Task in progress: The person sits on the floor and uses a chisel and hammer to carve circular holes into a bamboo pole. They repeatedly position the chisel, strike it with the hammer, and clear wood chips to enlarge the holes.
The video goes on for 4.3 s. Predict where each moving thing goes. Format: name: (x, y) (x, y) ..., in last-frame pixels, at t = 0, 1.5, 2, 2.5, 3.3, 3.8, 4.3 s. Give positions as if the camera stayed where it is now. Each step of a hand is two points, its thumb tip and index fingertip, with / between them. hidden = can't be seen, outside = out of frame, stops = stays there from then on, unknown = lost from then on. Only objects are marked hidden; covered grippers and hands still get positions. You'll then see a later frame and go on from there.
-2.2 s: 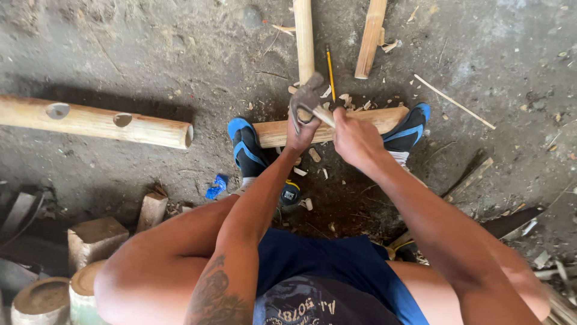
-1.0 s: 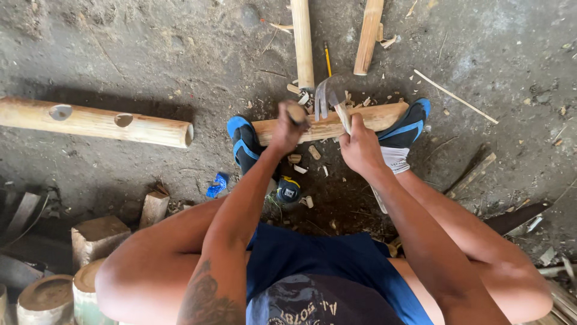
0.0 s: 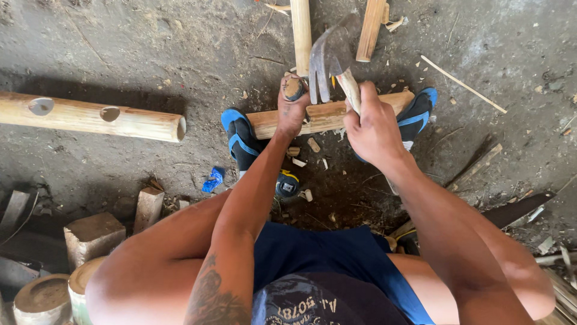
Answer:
claw hammer with wooden handle: (345, 81) (327, 112) (348, 116) (349, 112) (331, 95) (343, 79) (353, 81)
chisel with wooden handle: (294, 91) (306, 111) (289, 104) (297, 90) (307, 100) (310, 102) (306, 112)
left hand: (312, 93)/(301, 80) (320, 117)/(308, 95) (306, 95)/(276, 97) (317, 95)/(310, 82) (322, 107)/(320, 94) (324, 116)/(320, 101) (321, 121)/(315, 106)
right hand: (352, 111)/(355, 93) (340, 131)/(348, 117) (355, 139)/(360, 127) (353, 131)/(359, 127) (348, 120)/(354, 105) (355, 104)/(361, 92) (359, 111)/(363, 99)

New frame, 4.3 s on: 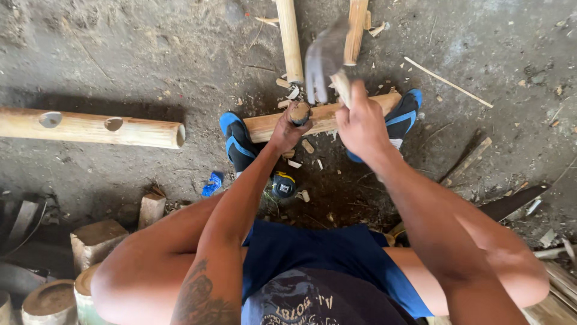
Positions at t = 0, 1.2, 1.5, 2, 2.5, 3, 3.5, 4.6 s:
claw hammer with wooden handle: (338, 79) (333, 117) (321, 98) (295, 103) (340, 117) (340, 111) (324, 95) (322, 111)
chisel with wooden handle: (299, 114) (276, 102) (278, 107) (285, 111) (302, 98) (307, 96) (303, 99) (280, 100)
left hand: (314, 121)/(307, 108) (290, 102)/(281, 93) (295, 109)/(286, 99) (301, 111)/(294, 99) (313, 108)/(303, 88) (323, 108)/(313, 86) (316, 113)/(310, 86) (297, 109)/(288, 91)
right hand: (345, 108)/(350, 96) (336, 133)/(338, 128) (328, 118)/(331, 107) (312, 119)/(315, 105) (346, 135)/(351, 128) (347, 128)/(350, 123) (336, 119)/(342, 101) (331, 131)/(336, 118)

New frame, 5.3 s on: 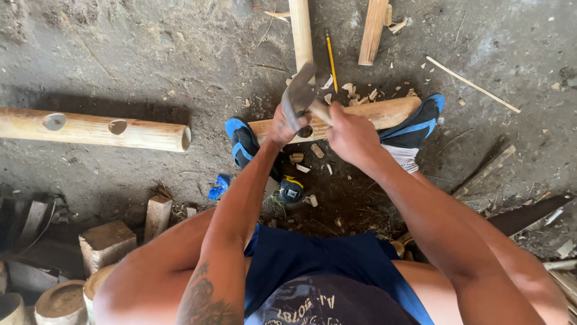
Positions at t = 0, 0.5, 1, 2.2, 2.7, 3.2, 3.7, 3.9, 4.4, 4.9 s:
claw hammer with wooden handle: (316, 108) (326, 112) (325, 133) (336, 174) (327, 168) (343, 179) (317, 154) (327, 149) (351, 168) (335, 191)
chisel with wooden handle: (293, 117) (279, 111) (306, 134) (309, 163) (304, 146) (305, 159) (299, 145) (305, 128) (312, 142) (305, 164)
left hand: (310, 119)/(305, 98) (295, 110)/(288, 105) (316, 124)/(305, 110) (308, 177)/(323, 153) (309, 177)/(325, 146) (295, 172)/(318, 151) (295, 160)/(314, 145) (306, 150)/(315, 123) (306, 138)/(322, 129) (297, 162)/(319, 163)
right hand: (331, 128)/(335, 114) (340, 134)/(345, 119) (342, 148)/(345, 134) (337, 184)/(345, 175) (323, 175)/(332, 168) (338, 188)/(348, 182) (316, 167)/(325, 169) (326, 159)/(330, 156) (345, 175)/(356, 173) (333, 202)/(348, 193)

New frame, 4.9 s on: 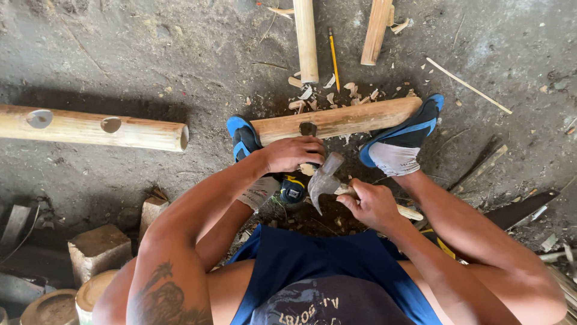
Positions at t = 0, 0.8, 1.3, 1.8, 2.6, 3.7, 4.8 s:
claw hammer with wooden handle: (341, 189) (331, 160) (331, 179) (353, 188) (330, 155) (370, 169) (340, 149)
chisel with wooden handle: (308, 162) (306, 156) (305, 152) (320, 161) (308, 143) (337, 152) hidden
left hand: (300, 160)/(323, 161) (305, 157)/(327, 138) (296, 154)/(317, 146) (310, 162)/(331, 157) (314, 154)/(327, 136) (329, 161)/(351, 145) (322, 147)/(336, 121)
right hand: (339, 199)/(354, 190) (330, 171)/(343, 166) (332, 190)/(346, 183) (352, 197)/(361, 190) (328, 171)/(343, 168) (367, 178)/(374, 177) (340, 157)/(345, 149)

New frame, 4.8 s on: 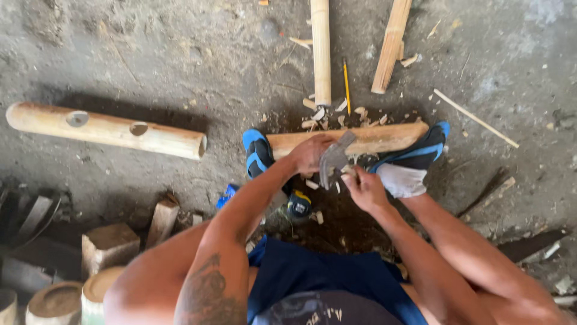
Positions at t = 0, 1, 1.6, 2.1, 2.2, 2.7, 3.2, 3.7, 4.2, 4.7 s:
claw hammer with wooden handle: (344, 167) (336, 203) (327, 198) (324, 171) (337, 179) (352, 198) (353, 201) (337, 166) (345, 191) (333, 161)
chisel with wooden handle: hidden (313, 173) (307, 164) (308, 160) (310, 162) (322, 172) (328, 166) (310, 156) (311, 159) (309, 150)
left hand: (327, 164)/(342, 140) (306, 174)/(324, 166) (302, 171)/(317, 159) (314, 172)/(324, 157) (317, 177)/(327, 165) (315, 170)/(333, 164) (316, 166)/(338, 160) (297, 161)/(318, 151) (302, 156)/(324, 154) (310, 155)/(325, 143)
right hand: (344, 175)/(349, 167) (335, 212)/(355, 204) (328, 200)/(342, 189) (326, 180)/(340, 177) (335, 187)/(348, 182) (351, 207)/(362, 199) (346, 204)/(358, 201) (336, 179)/(347, 177) (345, 201)/(358, 197) (333, 168)/(342, 170)

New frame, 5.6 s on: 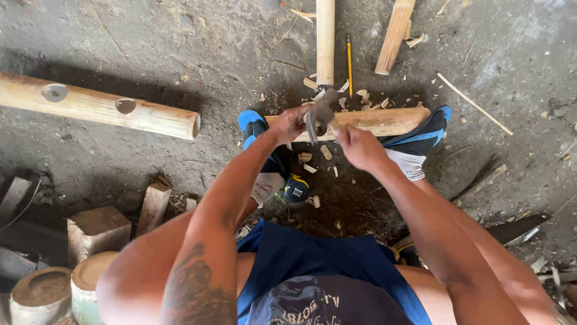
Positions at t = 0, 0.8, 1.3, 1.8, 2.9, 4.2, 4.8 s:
claw hammer with wooden handle: (331, 123) (331, 105) (308, 120) (316, 125) (359, 122) (387, 150) (413, 154)
chisel with wooden handle: (308, 120) (288, 129) (296, 132) (302, 136) (277, 72) hidden hidden
pale narrow bamboo tube: (325, 40) (325, 40) (325, 40) (325, 40) (325, 40) (320, 56) (323, 117)
left hand: (315, 129)/(323, 112) (302, 124)/(291, 118) (311, 130)/(298, 120) (315, 129)/(296, 122) (294, 88)/(296, 76) (338, 83)/(322, 54) (343, 133)/(337, 113)
right hand: (337, 131)/(348, 139) (335, 120)/(345, 122) (317, 128)/(329, 125) (324, 132)/(336, 129) (353, 133)/(361, 137) (379, 160)/(382, 169) (404, 168)/(405, 159)

